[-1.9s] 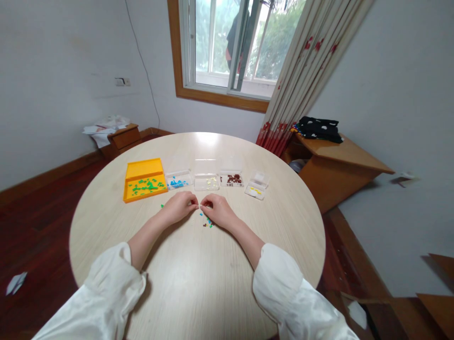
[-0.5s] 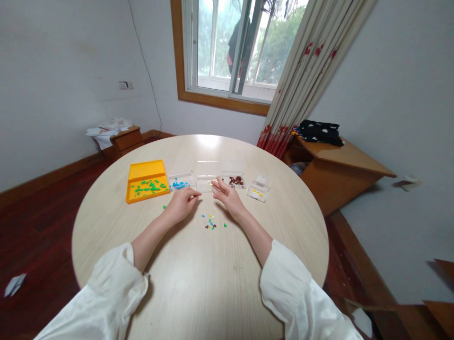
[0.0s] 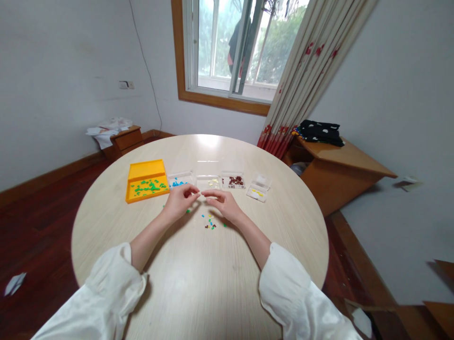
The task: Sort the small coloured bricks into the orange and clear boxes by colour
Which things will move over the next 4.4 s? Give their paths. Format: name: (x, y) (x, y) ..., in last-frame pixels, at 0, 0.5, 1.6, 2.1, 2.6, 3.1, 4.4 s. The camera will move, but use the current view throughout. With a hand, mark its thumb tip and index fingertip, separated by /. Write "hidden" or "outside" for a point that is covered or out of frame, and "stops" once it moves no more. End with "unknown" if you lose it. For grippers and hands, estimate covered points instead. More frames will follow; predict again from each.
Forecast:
small cream brick: hidden hidden (194, 200) (197, 199) (198, 196) (212, 184) hidden
small cream brick: hidden hidden hidden hidden hidden (177, 201) (197, 192)
left hand: (200, 193)/(199, 195) (200, 194)/(200, 191) (192, 198)/(192, 200) (198, 199)/(194, 201) (197, 194)/(192, 198) (177, 199)/(177, 201) (200, 193)/(197, 195)
right hand: (206, 200)/(200, 195) (207, 195)/(203, 186) (207, 197)/(202, 191) (204, 202)/(198, 199) (206, 198)/(200, 195) (221, 186)/(219, 180) (208, 196)/(199, 192)

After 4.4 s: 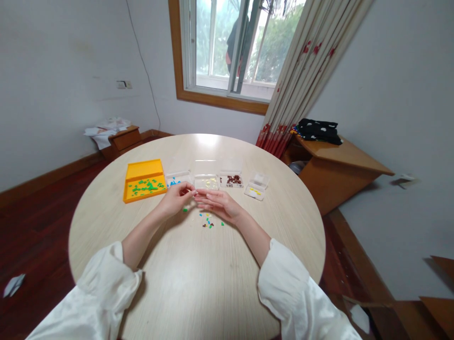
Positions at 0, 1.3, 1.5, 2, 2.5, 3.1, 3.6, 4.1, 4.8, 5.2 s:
small yellow brick: (209, 215) (209, 215) (209, 215) (209, 213) (235, 178) hidden hidden hidden hidden hidden
small yellow brick: hidden hidden hidden (207, 214) (205, 208) (202, 199) (205, 197) (226, 183) hidden hidden
left hand: (198, 192)/(195, 194) (188, 185)/(179, 195) (189, 189)/(178, 198) (206, 214)/(209, 213) (205, 208)/(205, 211) (201, 199)/(200, 200) (204, 196)/(197, 198) (202, 191)/(196, 195) (192, 187)/(184, 199) (191, 186)/(183, 198)
right hand: (205, 195)/(196, 191) (207, 206)/(205, 205) (212, 210)/(209, 209) (212, 212)/(209, 213) (235, 181)/(232, 182) (257, 175)/(253, 170) (206, 200)/(201, 196) (226, 183)/(224, 188) (262, 172)/(264, 189) (211, 218)/(205, 213)

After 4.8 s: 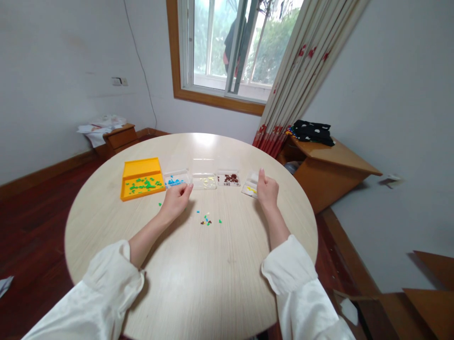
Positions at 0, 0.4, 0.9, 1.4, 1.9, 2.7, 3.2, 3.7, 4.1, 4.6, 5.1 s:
small blue brick: (198, 212) (198, 212) (198, 212) (198, 212) (198, 212) (199, 204) (201, 198) (175, 182) hidden hidden hidden
small blue brick: (207, 221) (207, 221) (207, 221) (207, 221) (207, 221) (207, 221) (207, 221) (207, 221) (206, 221) (208, 196) (205, 192)
small cream brick: (209, 214) (209, 214) (209, 207) (212, 189) (213, 182) hidden hidden hidden hidden hidden hidden
left hand: (192, 185)/(183, 197) (190, 184)/(182, 196) (192, 185)/(183, 197) (191, 185)/(183, 196) (190, 185)/(182, 196) (190, 184)/(182, 197) (206, 198)/(203, 201) (178, 183)/(181, 184) (172, 180)/(174, 180) (198, 190)/(201, 188) (204, 194)/(205, 194)
right hand: (260, 171)/(261, 187) (209, 215)/(203, 211) (210, 206)/(208, 209) (212, 190)/(214, 195) (214, 186)/(211, 178) (201, 205)/(199, 207) (201, 202)/(203, 201) (206, 222)/(213, 219) (208, 221)/(210, 222) (207, 198)/(207, 200) (204, 194)/(204, 196)

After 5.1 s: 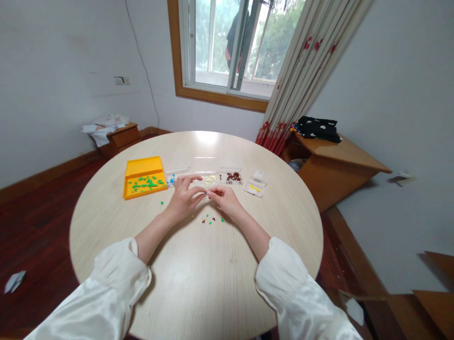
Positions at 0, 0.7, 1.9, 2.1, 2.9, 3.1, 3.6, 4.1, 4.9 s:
square green brick: (186, 207) (186, 207) (186, 207) (186, 207) (186, 207) (189, 205) (195, 202) (202, 200) (196, 194)
small blue brick: (206, 191) (172, 178) hidden hidden hidden hidden hidden hidden hidden
small turquoise brick: (207, 215) (204, 214) (205, 199) (194, 186) hidden hidden hidden hidden hidden
left hand: (206, 193)/(206, 193) (175, 178)/(175, 180) (208, 199)/(207, 202) (193, 186)/(193, 189) (177, 190)/(173, 194) (182, 192)/(179, 197) (188, 189)/(184, 198) (186, 185)/(178, 194) (192, 189)/(191, 190)
right hand: (206, 192)/(205, 194) (207, 218)/(204, 217) (204, 199)/(209, 196) (205, 196)/(208, 195) (188, 214)/(186, 218) (192, 210)/(186, 213) (201, 202)/(194, 203) (201, 202)/(199, 199) (200, 195)/(197, 199)

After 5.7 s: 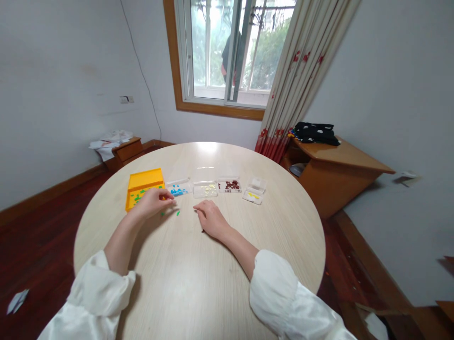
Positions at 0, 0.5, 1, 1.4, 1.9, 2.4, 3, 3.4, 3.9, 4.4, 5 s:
small green brick: (162, 213) (162, 213) (162, 213) (162, 213) (162, 213) (172, 212) (184, 209) (192, 208) (195, 210) hidden hidden
long green brick: (178, 212) (179, 211) (179, 210) (151, 189) hidden hidden hidden hidden hidden hidden hidden
green brick: (209, 233) (209, 233) (209, 233) (209, 233) (209, 233) (209, 233) (208, 218) (207, 209) (198, 210) stops
left hand: (176, 201)/(173, 203) (177, 212)/(178, 214) (177, 209)/(177, 212) (152, 189)/(153, 191) (166, 203)/(160, 205) (164, 210)/(162, 212) (191, 210)/(192, 210) (193, 210)/(193, 208) (199, 212)/(200, 211) stops
right hand: (198, 211)/(191, 210) (197, 212)/(190, 211) (197, 212)/(190, 211) (197, 213)/(190, 211) (209, 206)/(201, 206) (211, 237)/(207, 229) (209, 228)/(208, 229) (206, 213)/(207, 211) (198, 212)/(196, 212) stops

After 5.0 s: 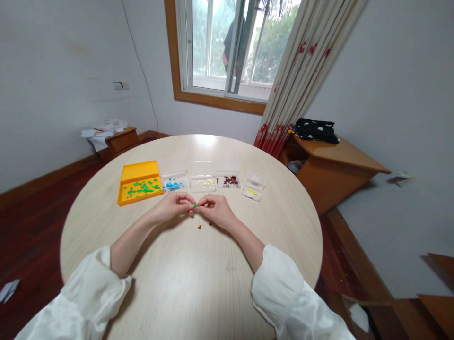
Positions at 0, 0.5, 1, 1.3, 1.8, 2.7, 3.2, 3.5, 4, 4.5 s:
green brick: (219, 225) (219, 225) (219, 225) (217, 224) (217, 201) (202, 202) hidden hidden hidden hidden
small pale yellow brick: (201, 223) (201, 223) (201, 223) (201, 223) (201, 223) (201, 223) (201, 223) (201, 224) (207, 201) (220, 187)
left hand: (198, 208)/(195, 206) (197, 207)/(192, 205) (149, 178)/(148, 178) (139, 182)/(142, 180) unknown
right hand: (195, 208)/(195, 209) (198, 208)/(198, 209) (220, 233)/(215, 226) (219, 225)/(218, 225) (216, 203)/(221, 212) (201, 202)/(201, 213) (203, 227)/(200, 225) (204, 224)/(202, 227) (206, 202)/(209, 210) (221, 183)/(224, 195)

